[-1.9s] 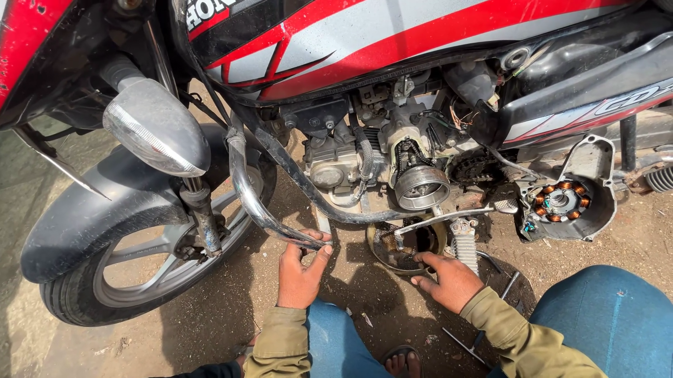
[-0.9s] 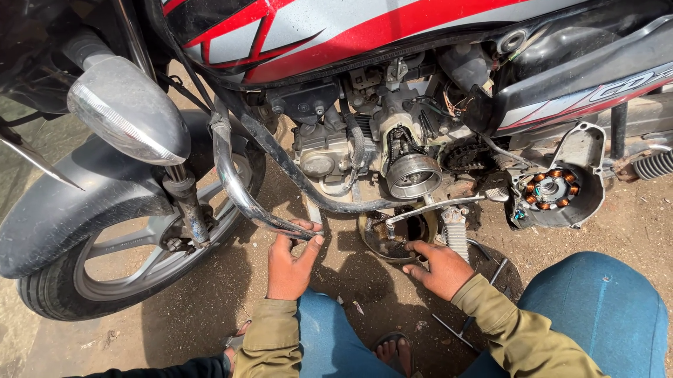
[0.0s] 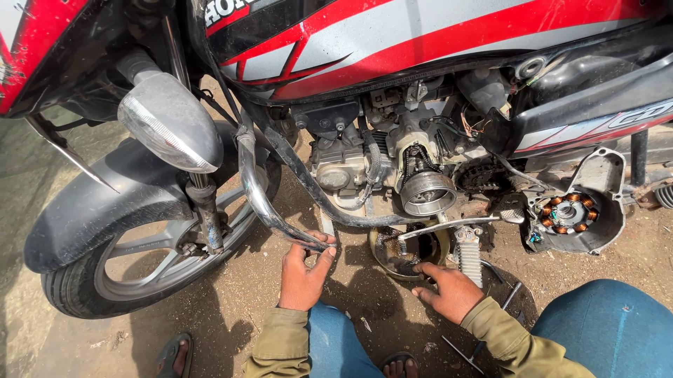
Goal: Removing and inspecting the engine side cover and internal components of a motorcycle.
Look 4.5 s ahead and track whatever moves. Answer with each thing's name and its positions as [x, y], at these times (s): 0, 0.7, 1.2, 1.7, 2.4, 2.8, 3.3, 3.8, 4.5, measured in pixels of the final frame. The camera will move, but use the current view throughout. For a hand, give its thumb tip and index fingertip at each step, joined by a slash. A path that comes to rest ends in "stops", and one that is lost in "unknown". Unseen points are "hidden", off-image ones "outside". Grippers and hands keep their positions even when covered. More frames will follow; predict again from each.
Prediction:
right hand: [413, 292]/[415, 267] [412, 295]/[414, 270] [414, 288]/[412, 262] [423, 279]/[420, 258] [424, 281]/[425, 260] [422, 286]/[425, 271] [416, 347]/[419, 335] [413, 363]/[414, 358] [414, 364]/[416, 358]

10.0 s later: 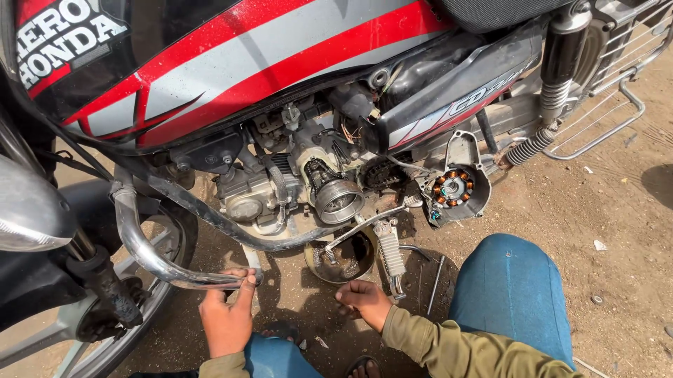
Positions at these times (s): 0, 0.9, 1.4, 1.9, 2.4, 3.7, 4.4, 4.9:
right hand: [340, 295]/[339, 296] [334, 302]/[333, 303] [333, 305]/[334, 306] [331, 305]/[332, 307] [331, 306]/[332, 307] [332, 314]/[332, 316] [328, 316]/[331, 317] [331, 324]/[334, 324]

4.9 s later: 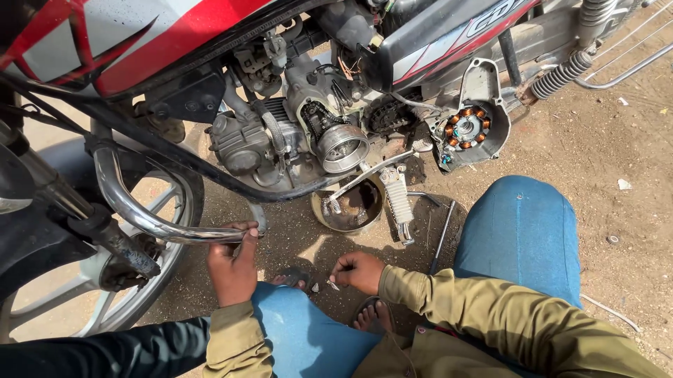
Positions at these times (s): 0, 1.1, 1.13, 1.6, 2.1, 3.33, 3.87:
red and black Hero Honda motorcycle: [271, 82] [270, 85] [270, 84] [274, 79] [266, 81] [244, 85] [263, 88]
left hand: [253, 232]/[246, 228] [255, 228]/[247, 224] [255, 228]/[247, 224] [255, 226]/[246, 220] [256, 227]/[247, 224] [248, 231]/[242, 229] [244, 217]/[250, 230]
right hand: [331, 279]/[335, 279] [334, 291]/[337, 288] stops

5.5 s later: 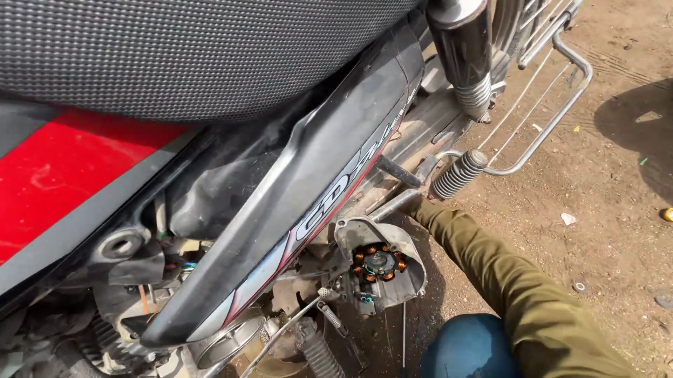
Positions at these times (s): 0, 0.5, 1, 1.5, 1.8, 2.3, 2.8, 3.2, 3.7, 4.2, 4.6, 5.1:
red and black Hero Honda motorcycle: [89, 257] [54, 293] [74, 318] [97, 346] [76, 353] outside outside outside outside outside stops
right hand: [407, 198]/[414, 178] [423, 173]/[430, 161] [458, 214]/[481, 194] [493, 217]/[501, 208] [449, 213]/[453, 208] [367, 288]/[396, 258] [375, 282]/[405, 255] [385, 272]/[414, 247] [393, 267]/[421, 247] stops

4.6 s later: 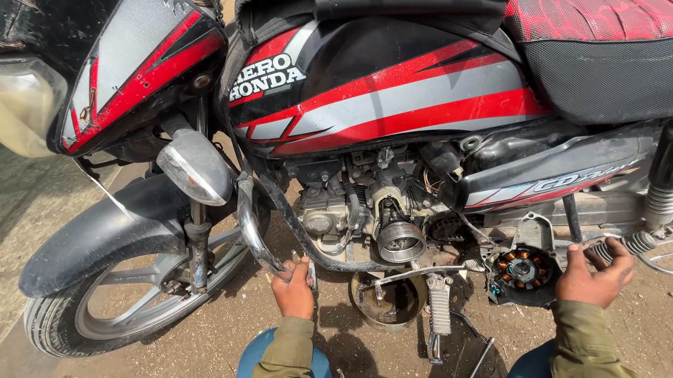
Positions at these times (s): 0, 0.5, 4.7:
red and black Hero Honda motorcycle: [357, 165] [359, 166] [341, 163]
left hand: [306, 259]/[300, 280] [306, 260]/[300, 281] [306, 257]/[308, 266]

